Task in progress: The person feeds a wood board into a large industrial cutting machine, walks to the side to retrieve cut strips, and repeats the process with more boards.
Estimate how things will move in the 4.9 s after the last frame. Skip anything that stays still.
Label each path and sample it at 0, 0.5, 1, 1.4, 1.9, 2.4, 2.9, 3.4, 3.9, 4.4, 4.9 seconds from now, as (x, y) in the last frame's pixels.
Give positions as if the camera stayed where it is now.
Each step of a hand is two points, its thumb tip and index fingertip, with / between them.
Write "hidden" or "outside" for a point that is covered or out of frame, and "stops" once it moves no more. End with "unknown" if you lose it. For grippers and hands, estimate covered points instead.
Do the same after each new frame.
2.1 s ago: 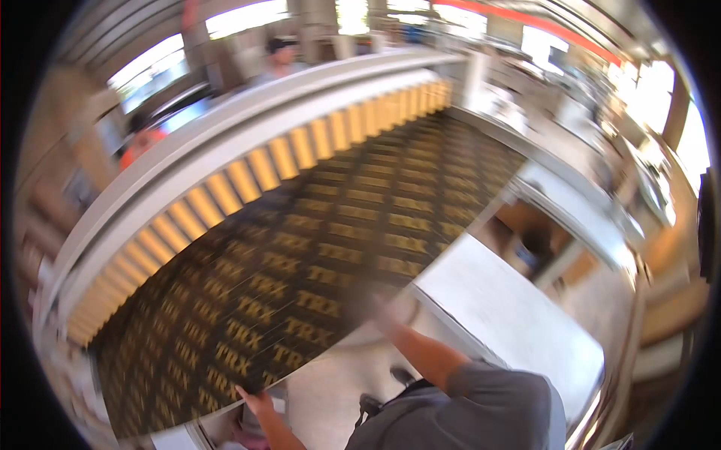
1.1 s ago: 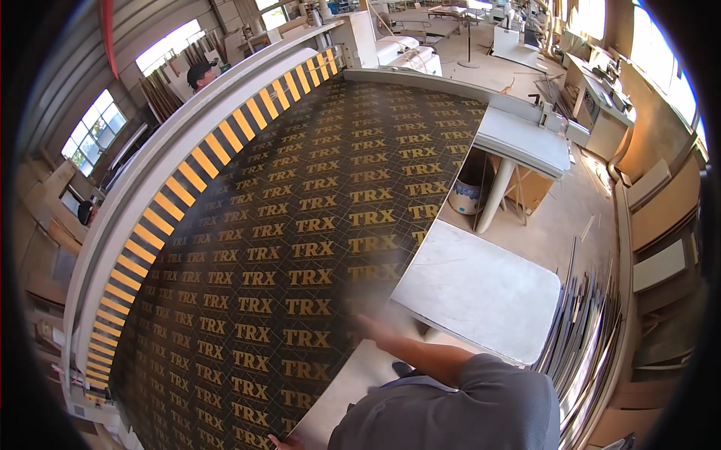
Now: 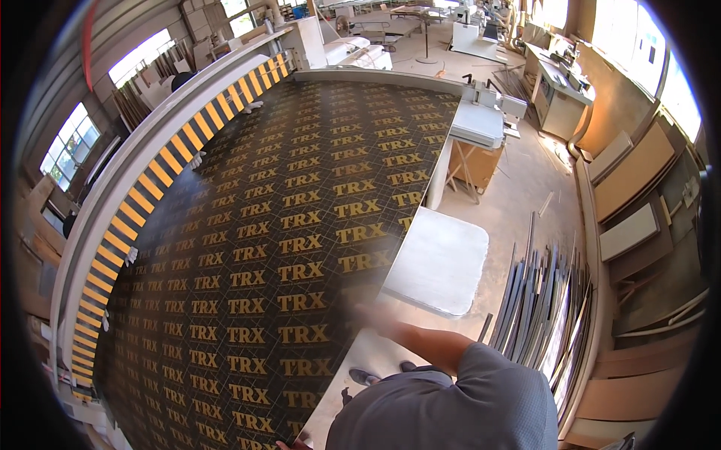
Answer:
large black board with yellow TRX print: (265, 236) (272, 233) (262, 240) (232, 265) (223, 261) (209, 281) (186, 290) (168, 312) (163, 334) (171, 330) (180, 312)
left hand: (288, 438)/(277, 437) (286, 436)/(273, 433) (274, 433)/(281, 426) (277, 434)/(282, 428) (271, 429)/(276, 423) (264, 427)/(275, 432) (261, 425)/(271, 432) (268, 422)/(277, 427) (271, 420)/(280, 426) (268, 420)/(277, 427) (264, 422)/(272, 430)
right hand: (359, 302)/(354, 307) (359, 299)/(357, 303) (360, 303)/(361, 302) (363, 294)/(360, 294) (360, 282)/(354, 289) (352, 284)/(354, 290) (348, 286)/(351, 289) (354, 280)/(358, 287) (355, 272)/(362, 284) (352, 275)/(360, 286) (348, 282)/(355, 291)

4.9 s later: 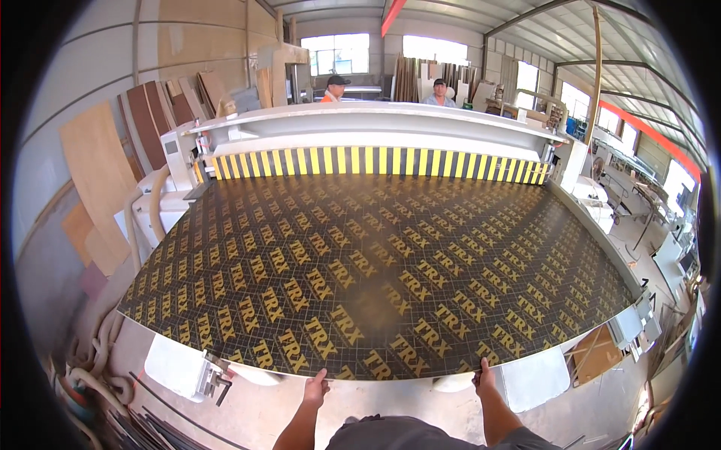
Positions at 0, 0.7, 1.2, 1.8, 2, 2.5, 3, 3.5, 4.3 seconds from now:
large black board with yellow TRX print: (374, 259) (381, 270) (361, 299) (323, 288) (316, 287) (276, 291) stops
left hand: (325, 369)/(322, 377) (315, 373)/(311, 388) (318, 386)/(324, 388) outside outside outside outside outside outside
right hand: (484, 357)/(481, 367) (482, 365)/(477, 375) (491, 367)/(487, 377) (486, 348)/(479, 364) (451, 365)/(451, 379) (331, 341)/(324, 328) (336, 340)/(331, 326) stops

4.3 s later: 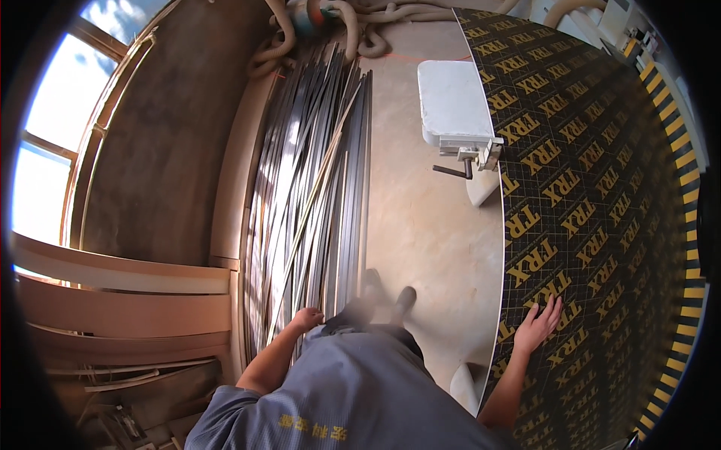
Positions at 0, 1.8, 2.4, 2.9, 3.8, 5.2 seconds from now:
large black board with yellow TRX print: (591, 214) (628, 325) (620, 355) (615, 356) (616, 345) (611, 368)
left hand: (324, 314)/(322, 317) (535, 252)/(550, 242) (501, 231)/(495, 232) (507, 243)/(510, 245) (509, 259)/(511, 254) (511, 230)/(514, 241)
right hand: (539, 304)/(554, 295) (455, 423)/(461, 414) (473, 441)/(480, 432) (475, 426)/(482, 421) (480, 432)/(481, 430) (467, 441)/(467, 432)

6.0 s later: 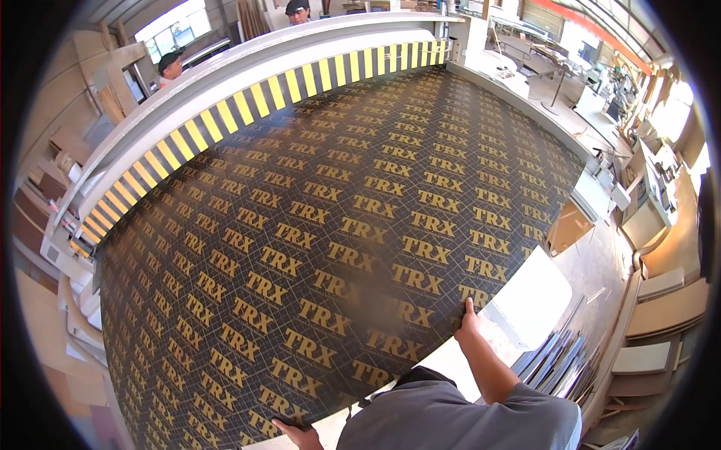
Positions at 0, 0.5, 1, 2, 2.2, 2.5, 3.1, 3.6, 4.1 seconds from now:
large black board with yellow TRX print: (327, 219) (302, 236) (289, 235) (314, 231) (324, 221) (317, 216) (323, 214) (324, 217) (329, 210)

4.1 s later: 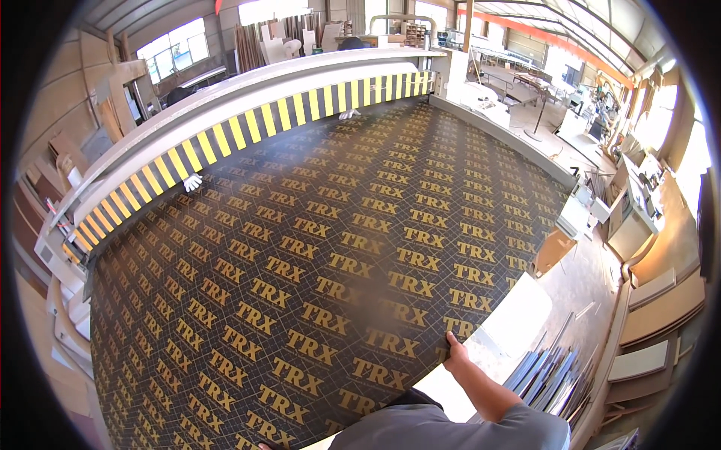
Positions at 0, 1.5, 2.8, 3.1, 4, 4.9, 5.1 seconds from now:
right hand: (449, 332)/(446, 334) (469, 318)/(465, 323) (468, 317)/(465, 323) (469, 317)/(466, 324) (460, 324)/(453, 324) stops

